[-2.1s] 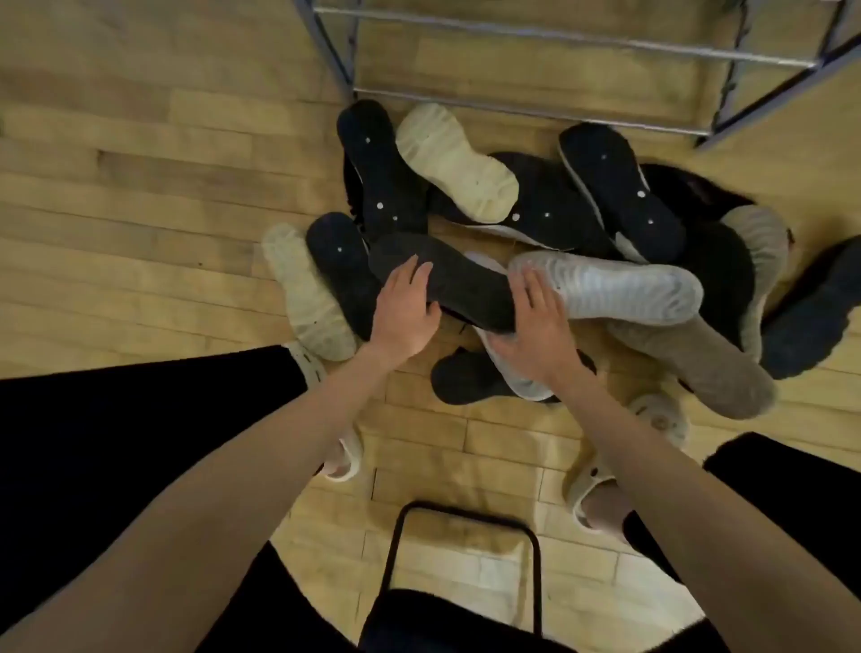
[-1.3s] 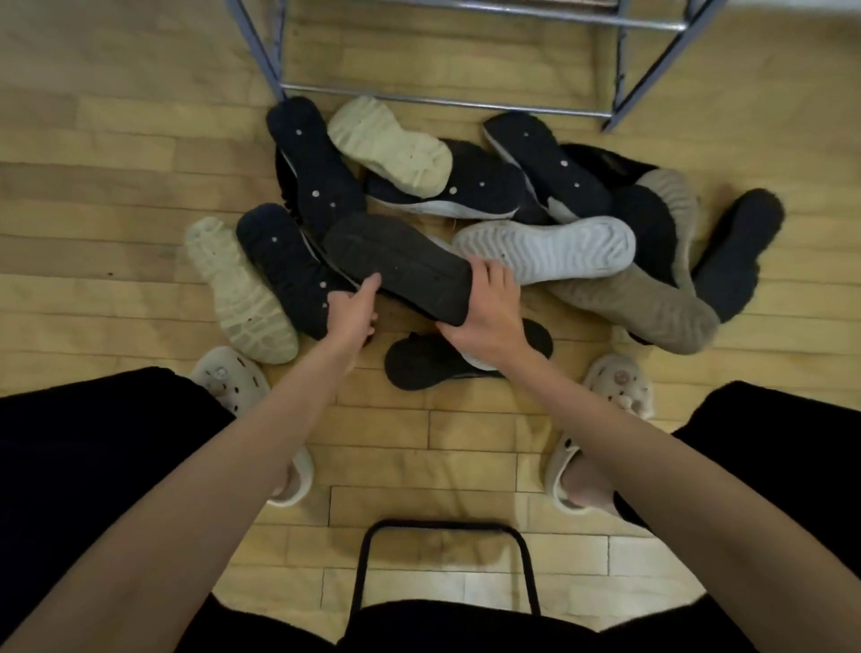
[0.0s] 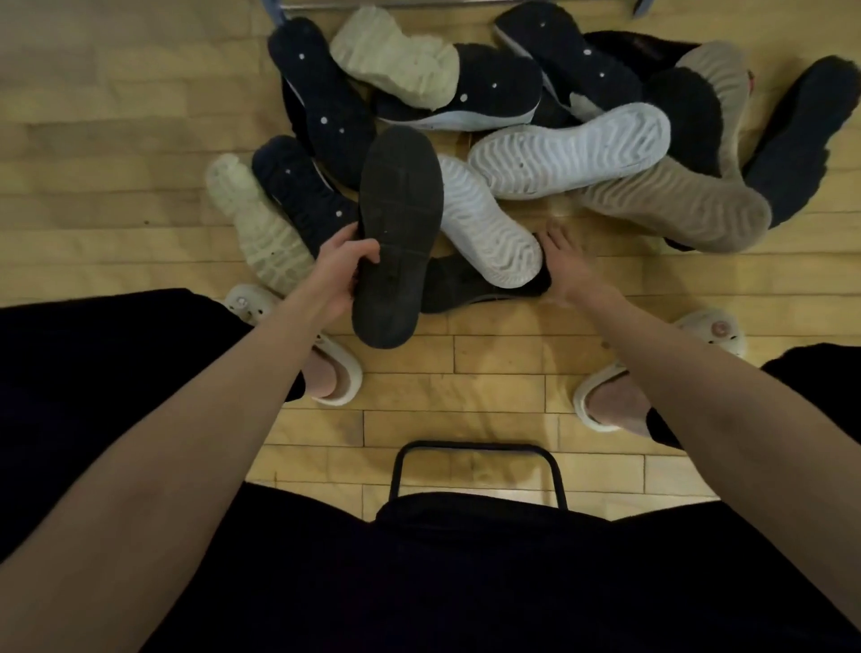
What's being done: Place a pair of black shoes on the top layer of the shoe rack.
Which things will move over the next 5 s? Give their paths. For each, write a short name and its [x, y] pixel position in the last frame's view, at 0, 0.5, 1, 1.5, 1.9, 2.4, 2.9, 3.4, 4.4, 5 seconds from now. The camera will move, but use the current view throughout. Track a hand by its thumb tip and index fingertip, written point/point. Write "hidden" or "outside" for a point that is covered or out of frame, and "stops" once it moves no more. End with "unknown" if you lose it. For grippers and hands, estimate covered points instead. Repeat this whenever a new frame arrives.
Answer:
black shoe with orange marks: [397, 237] [406, 232] [439, 210] [416, 174] [378, 184] [392, 170] [398, 189] [401, 169] outside outside
black shoe with orange marks: [478, 283] [507, 295] [658, 285] [595, 236] [546, 184] [558, 169] [563, 149] [572, 137] outside outside
left hand: [381, 259]/[387, 223] [388, 255]/[403, 224] [423, 229]/[429, 197] [398, 205]/[400, 161] [361, 205]/[363, 169] [380, 166]/[386, 165] [385, 168]/[409, 177] [400, 143]/[424, 166] outside outside
right hand: [531, 304]/[539, 228] [572, 339]/[568, 263] [674, 329]/[706, 257] [660, 289]/[667, 162] [596, 223]/[609, 122] [521, 123]/[568, 93] [522, 226]/[598, 153] [533, 213]/[607, 136] outside outside

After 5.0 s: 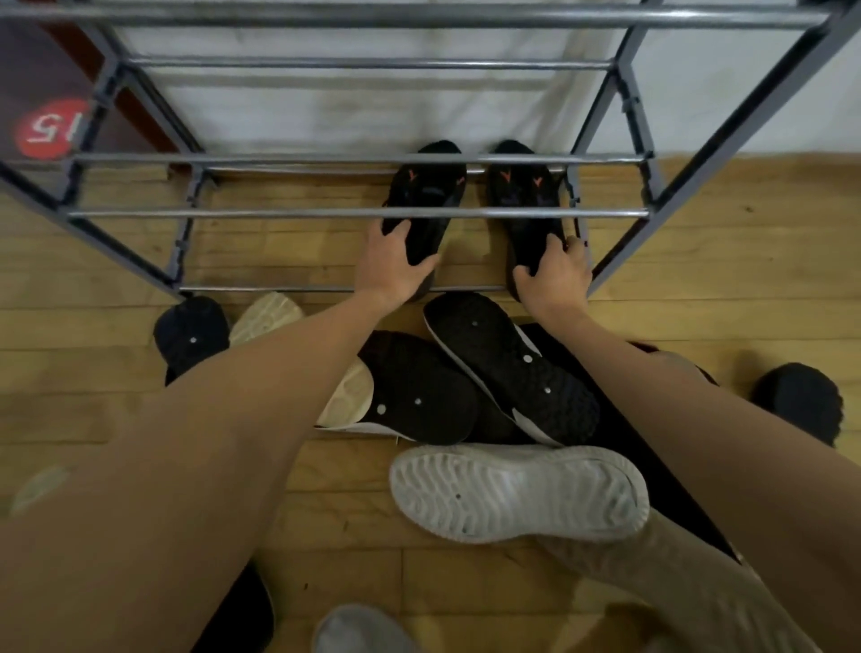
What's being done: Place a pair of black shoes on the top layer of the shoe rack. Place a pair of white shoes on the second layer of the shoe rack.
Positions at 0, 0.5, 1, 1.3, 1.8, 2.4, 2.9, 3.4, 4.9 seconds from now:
white sneaker with black sole and green heel stripe: [401, 389] [401, 389] [386, 388] [381, 393] [338, 477] outside outside [183, 562] [299, 574]
white sneaker with black sole and green heel stripe: [511, 368] [511, 368] [504, 363] [508, 363] [492, 413] outside outside outside [443, 626]
left hand: [437, 251]/[408, 214] [407, 343]/[404, 314] [453, 402]/[425, 414] [448, 406]/[438, 430] [351, 527]/[343, 505] outside outside outside [226, 649]/outside
right hand: [525, 265]/[552, 238] [525, 360]/[544, 319] [522, 439]/[573, 376] [531, 419]/[587, 357] [472, 447]/[576, 394] outside outside outside [494, 637]/[491, 633]

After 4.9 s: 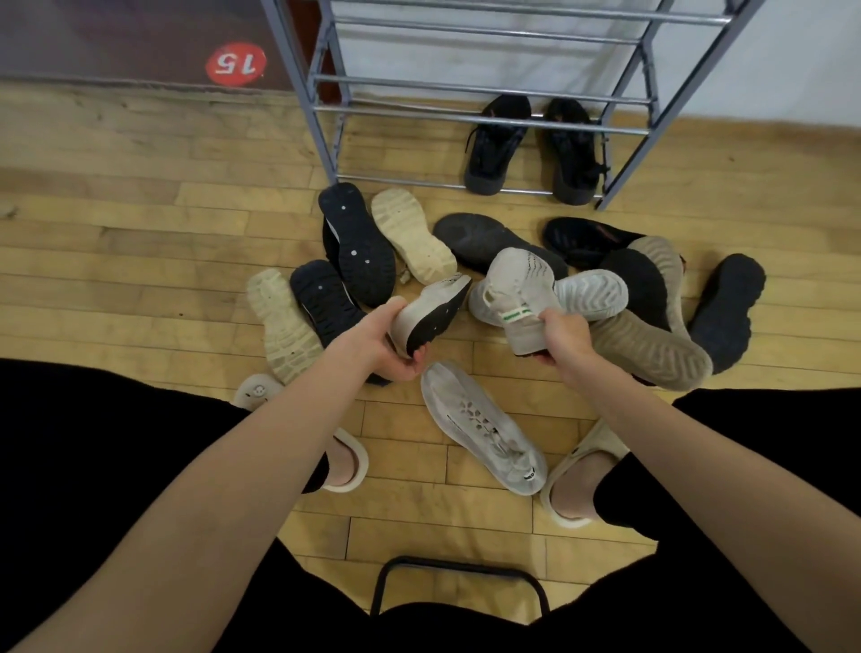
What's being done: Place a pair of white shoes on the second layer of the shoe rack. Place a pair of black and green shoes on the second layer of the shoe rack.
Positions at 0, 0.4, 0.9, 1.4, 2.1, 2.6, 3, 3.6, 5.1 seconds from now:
white sneaker with black sole and green heel stripe: [430, 315] [396, 243] [382, 194] [385, 126] [374, 141] stops
white sneaker with black sole and green heel stripe: [522, 299] [503, 262] [449, 173] [435, 125] [436, 141] stops
black and green sneaker: [330, 307] [330, 307] [330, 307] [330, 307] [330, 307] [330, 307] [340, 318] [407, 317] [489, 299]
black and green sneaker: [357, 244] [357, 244] [357, 244] [357, 244] [357, 244] [357, 244] [357, 244] [357, 244] [404, 303]
left hand: [421, 303]/[426, 345] [388, 274]/[385, 264] [371, 204]/[360, 196] [380, 147]/[359, 143] [349, 204]/[354, 194] [324, 298]/[331, 270] [313, 297]/[310, 268] [314, 293]/[323, 270] [398, 260]/[398, 264]
right hand: [543, 315]/[540, 319] [527, 287]/[527, 289] [470, 202]/[468, 200] [452, 150]/[453, 158] [438, 226]/[446, 212] [394, 334]/[395, 301] [355, 381]/[364, 316] [431, 358]/[436, 299] [497, 254]/[508, 246]

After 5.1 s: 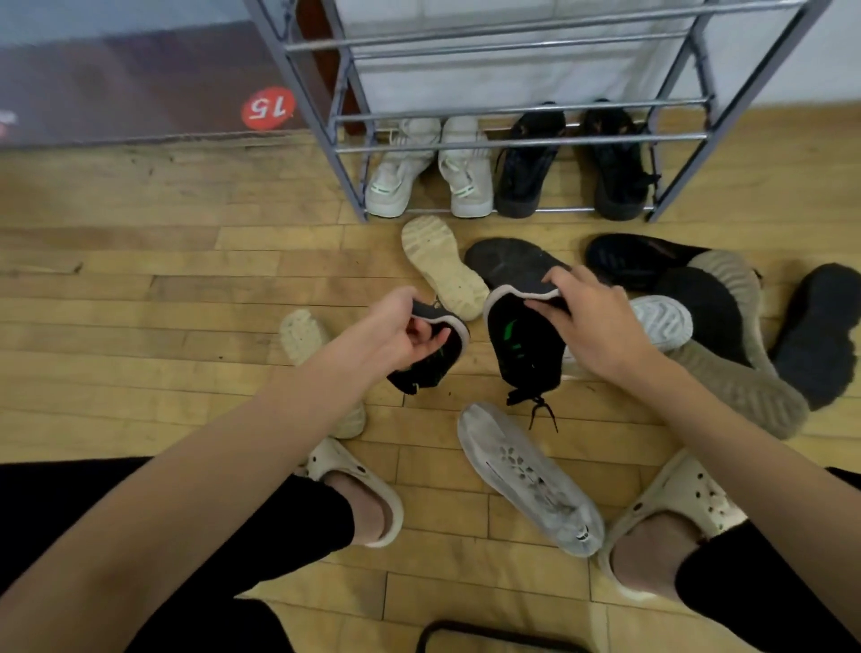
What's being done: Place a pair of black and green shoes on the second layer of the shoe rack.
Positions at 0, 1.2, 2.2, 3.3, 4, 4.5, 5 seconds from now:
black and green sneaker: [525, 343] [579, 331] [449, 285] [435, 250] [532, 111] [559, 71] [557, 84]
black and green sneaker: [430, 350] [476, 306] [476, 306] [597, 247] [624, 170] [659, 56] [652, 77]
left hand: [422, 306]/[421, 311] [547, 398]/[536, 387] [408, 327]/[417, 324] [403, 289]/[412, 288] [511, 145]/[505, 151] [552, 111]/[532, 113] [540, 163]/[531, 153]
right hand: [530, 296]/[544, 285] [600, 332]/[627, 299] [524, 344]/[537, 325] [630, 260]/[610, 282] [662, 184]/[640, 218] [679, 68]/[666, 95] [640, 148]/[650, 134]

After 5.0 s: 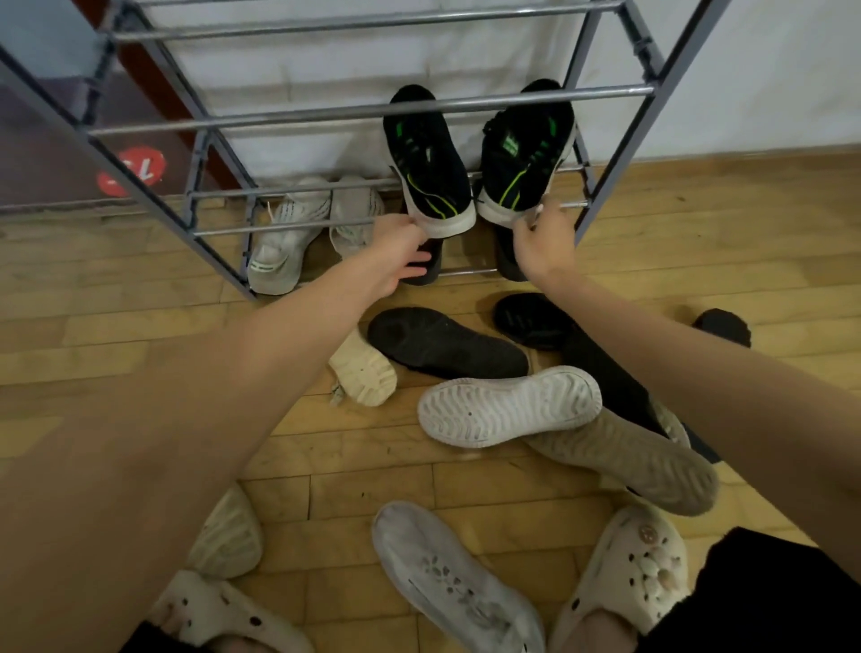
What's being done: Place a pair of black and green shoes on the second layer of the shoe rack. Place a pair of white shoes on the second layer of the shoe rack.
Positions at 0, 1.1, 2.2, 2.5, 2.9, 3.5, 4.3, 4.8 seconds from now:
black and green sneaker: [429, 162] [434, 187] stops
black and green sneaker: [525, 152] [521, 176] stops
white sneaker with wavy white sole: [509, 407] [493, 411] [312, 511] [303, 505] [315, 513] [327, 520] [360, 505] [332, 497]
white sneaker with wavy white sole: [453, 586] [453, 586] [439, 576] [441, 541] [440, 510] [468, 509] [463, 512] [461, 480]
left hand: [424, 241]/[417, 227] [429, 484]/[432, 477] [299, 521]/[288, 497] [289, 514]/[282, 493] [306, 519]/[308, 492] [324, 515]/[321, 499] [412, 584]/[322, 545] [362, 535]/[302, 498]
right hand: [523, 223]/[532, 206] [531, 462]/[543, 392] [454, 645]/[459, 532] [430, 567]/[451, 510] [475, 527]/[426, 494] [484, 516]/[459, 494] [449, 575]/[498, 494] [437, 489]/[476, 434]

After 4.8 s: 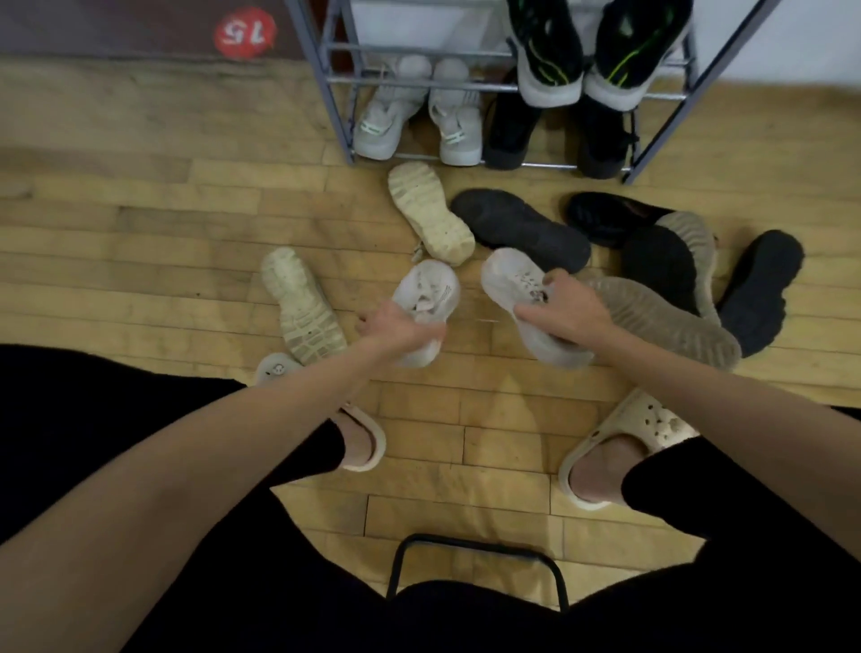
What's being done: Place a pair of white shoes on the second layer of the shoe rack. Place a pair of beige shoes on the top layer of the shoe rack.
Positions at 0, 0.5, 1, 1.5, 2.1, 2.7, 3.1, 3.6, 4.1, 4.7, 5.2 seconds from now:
white sneaker with wavy white sole: [424, 310] [368, 123] [380, 27] [383, 27] [371, 55] [371, 55] [371, 55] [371, 55] [371, 55] [371, 55] hidden
white sneaker with wavy white sole: [533, 304] [525, 140] [473, 37] [454, 29] [459, 66] stops
beige sneaker: [303, 306] [303, 306] [303, 306] [303, 306] [303, 306] [302, 306] [304, 308] [333, 279] [431, 238] outside outside
beige sneaker: [430, 213] [430, 213] [430, 213] [430, 213] [430, 213] [430, 213] [418, 205] [442, 226] [545, 205] outside outside
left hand: [450, 332]/[396, 312] [383, 166]/[304, 118] [400, 56]/[350, 44] [391, 50]/[349, 38] [371, 180]/[359, 157] [330, 296]/[263, 295] [337, 304]/[272, 296] [360, 274]/[311, 272] [413, 192]/[443, 222] [482, 36]/outside outside
right hand: [513, 307]/[547, 281] [507, 154]/[547, 116] [456, 36]/[491, 27] [432, 49]/[462, 47] [439, 195]/[444, 149] [427, 264]/[435, 219] [426, 258]/[448, 210] [448, 237]/[455, 221] [555, 203]/[554, 206] outside/[751, 23] outside

